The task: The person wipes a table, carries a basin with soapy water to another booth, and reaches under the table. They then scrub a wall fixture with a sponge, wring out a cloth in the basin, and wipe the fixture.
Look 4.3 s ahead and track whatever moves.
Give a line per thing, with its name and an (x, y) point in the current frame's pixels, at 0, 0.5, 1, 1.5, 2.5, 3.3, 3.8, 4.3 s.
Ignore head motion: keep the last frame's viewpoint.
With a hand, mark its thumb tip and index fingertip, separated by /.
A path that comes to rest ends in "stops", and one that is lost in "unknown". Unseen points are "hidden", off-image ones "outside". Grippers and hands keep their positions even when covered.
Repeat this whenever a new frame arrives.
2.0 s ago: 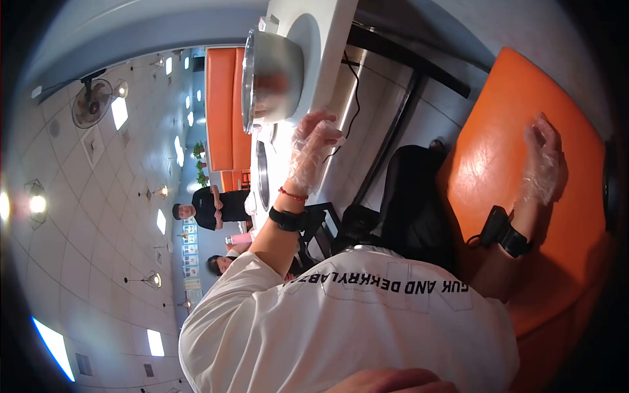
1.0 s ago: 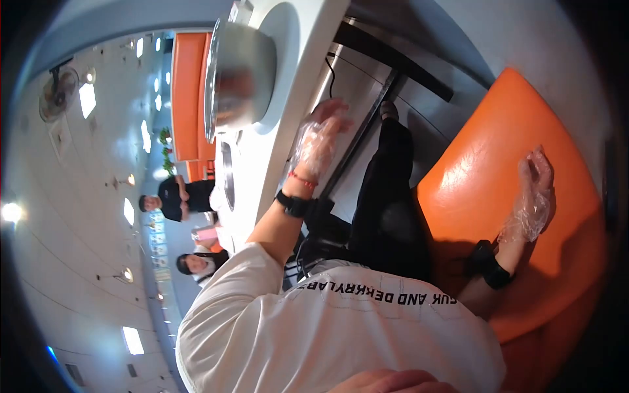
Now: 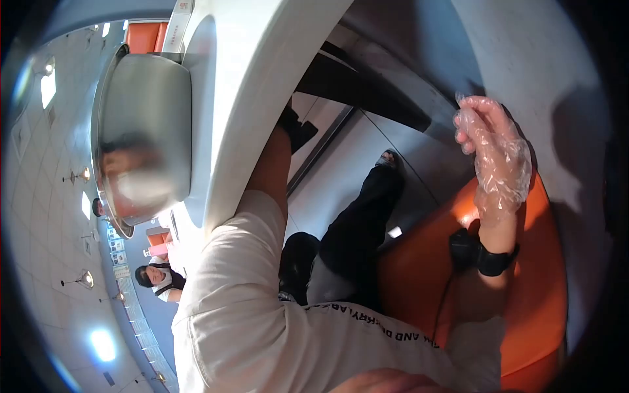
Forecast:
left hand: (282, 85)/(277, 82) (287, 68)/(288, 67) (259, 83)/(260, 82) (277, 98)/(283, 98) (326, 143)/(325, 126) (187, 269)/(237, 258) (158, 311)/(181, 292) (136, 283)/(149, 260)
right hand: (465, 115)/(462, 110) (444, 111)/(441, 103) (454, 110)/(452, 102) (452, 106)/(450, 107) (453, 108)/(452, 109) (182, 152)/(234, 127) (207, 141)/(252, 137) outside

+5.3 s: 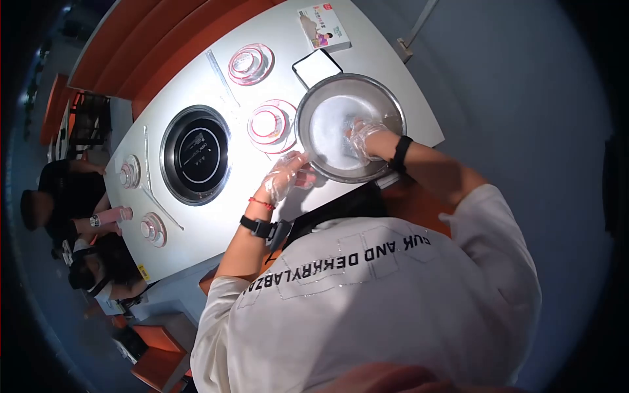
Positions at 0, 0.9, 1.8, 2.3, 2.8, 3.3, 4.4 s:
stainless steel basin: (351, 128) (348, 129) (372, 105) stops
gray scrubbing sponge: (352, 132) (348, 117) (367, 118) (366, 114) (389, 83) (374, 93) (391, 96)
left hand: (307, 154)/(310, 160) (300, 148)/(290, 152) (348, 125)/(349, 136) (346, 93)/(327, 85) (394, 87)/(388, 80) (375, 91)/(367, 85) (398, 98)/(390, 90)
right hand: (362, 151)/(350, 136) (353, 114)/(355, 109) (372, 111)/(375, 110) (375, 112)/(366, 104) (397, 80)/(384, 66) (374, 86)/(373, 74) (393, 77)/(376, 89)

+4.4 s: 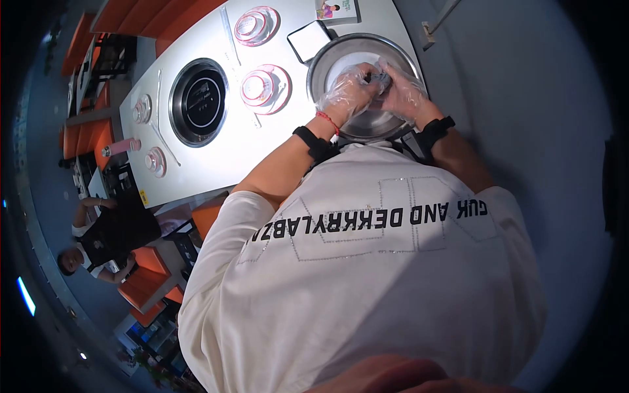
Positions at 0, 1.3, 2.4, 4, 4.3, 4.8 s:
gray scrubbing sponge: (379, 81) (382, 92) (401, 69) hidden (446, 85) (449, 64)
left hand: (378, 87)/(375, 75) (375, 78)/(371, 82) (385, 83)/(389, 74) (306, 112)/(305, 107) (308, 109)/(307, 104) (308, 105)/(307, 101)
right hand: (383, 62)/(367, 70) (372, 86)/(369, 74) (401, 63)/(399, 64) (432, 51)/(432, 58) (450, 85)/(440, 87) (457, 60)/(439, 52)

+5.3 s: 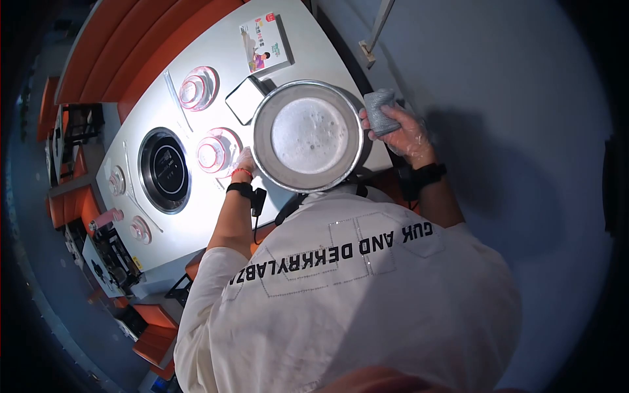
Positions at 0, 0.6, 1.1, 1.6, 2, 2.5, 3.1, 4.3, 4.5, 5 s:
gray scrubbing sponge: (381, 111) (365, 116) (358, 117) (355, 116) (354, 113) (353, 113) (354, 115) (336, 121) (324, 127) (319, 133)
right hand: (386, 106)/(370, 102) (367, 113)/(357, 105) (360, 114)/(351, 104) (357, 111)/(348, 104) (355, 109)/(346, 101) (354, 112)/(345, 102) (354, 113)/(345, 105) (330, 125)/(333, 106) (317, 133)/(320, 113) (316, 139)/(314, 121)

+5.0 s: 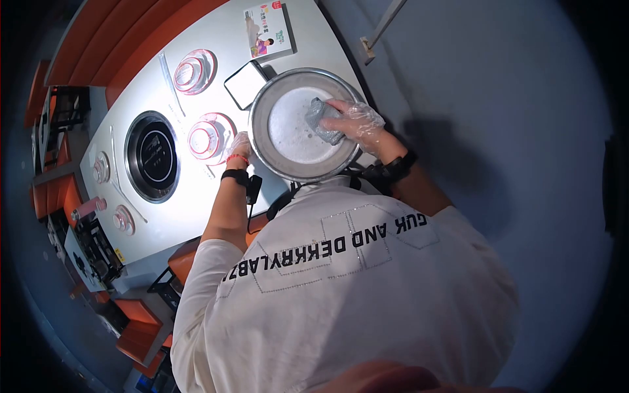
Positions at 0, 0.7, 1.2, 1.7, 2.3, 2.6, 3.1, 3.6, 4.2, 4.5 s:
gray scrubbing sponge: (323, 120) (323, 125) (324, 125) (328, 126) (328, 126) (344, 122) (403, 101) (397, 102) (380, 69) (378, 54)
right hand: (322, 126)/(318, 109) (322, 131)/(320, 116) (322, 132)/(321, 112) (325, 132)/(327, 110) (326, 130)/(329, 109) (339, 127)/(343, 104) (409, 94)/(393, 94) (401, 96)/(388, 97) (384, 64)/(375, 61) (382, 49)/(375, 44)

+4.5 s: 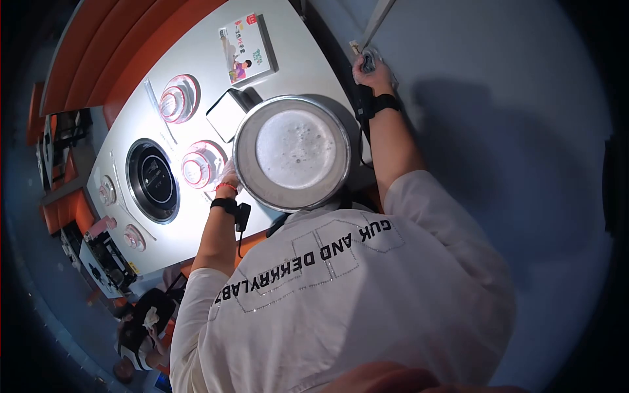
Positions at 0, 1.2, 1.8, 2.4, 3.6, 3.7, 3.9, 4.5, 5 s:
gray scrubbing sponge: (369, 62) (372, 95) (341, 138) (313, 187) (352, 167) (345, 173) (340, 179) (308, 174) hidden
cream-white cloth: (151, 318) (151, 318) (151, 318) (190, 239) (136, 271) (134, 274) (134, 278) (135, 277) (117, 211)
left hand: (244, 164)/(243, 164) (247, 164)/(243, 164) (240, 185)/(240, 185) (209, 236)/(196, 236) (108, 325)/(103, 300) (109, 327)/(103, 302) (108, 330)/(101, 306) (102, 352)/(97, 328) unknown
right hand: (373, 56)/(364, 51) (377, 86)/(372, 87) (351, 148)/(338, 137) (307, 196)/(315, 164) (348, 166)/(352, 146) (342, 173)/(345, 153) (338, 177)/(341, 156) (318, 178)/(309, 168) (274, 300)/(222, 254)

